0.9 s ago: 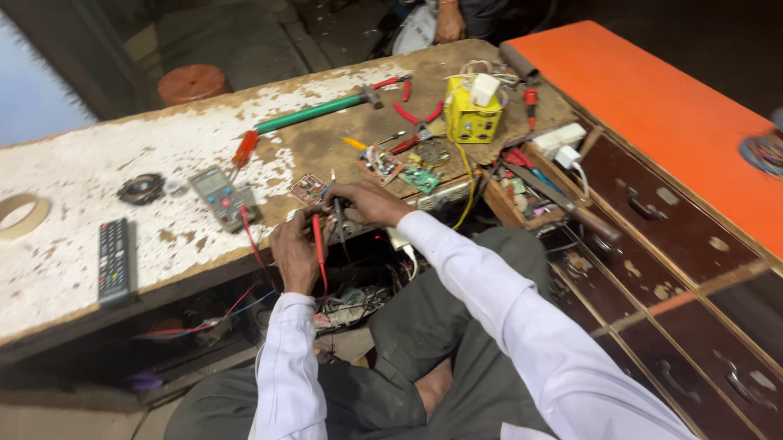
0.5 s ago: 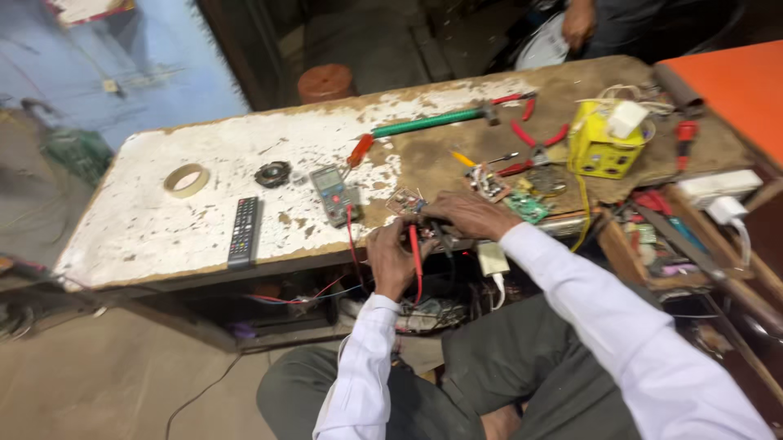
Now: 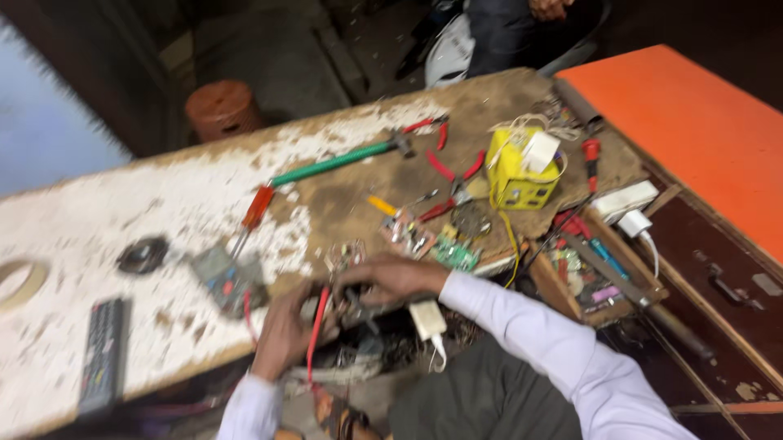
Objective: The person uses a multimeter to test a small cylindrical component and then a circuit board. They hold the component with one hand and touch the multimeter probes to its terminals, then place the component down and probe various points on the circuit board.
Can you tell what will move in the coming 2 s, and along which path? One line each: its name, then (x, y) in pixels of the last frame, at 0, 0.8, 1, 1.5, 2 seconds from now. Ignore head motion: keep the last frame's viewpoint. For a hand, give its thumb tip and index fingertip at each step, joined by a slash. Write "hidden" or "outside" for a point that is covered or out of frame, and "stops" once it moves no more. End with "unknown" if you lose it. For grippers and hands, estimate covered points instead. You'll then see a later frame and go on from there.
black multimeter probe: (362, 313) (363, 307) (363, 312) (352, 298) (357, 299)
left hand: (337, 314)/(323, 282) (335, 313)/(329, 285) (336, 314)/(328, 284) (318, 312)/(313, 283) (322, 308)/(314, 285)

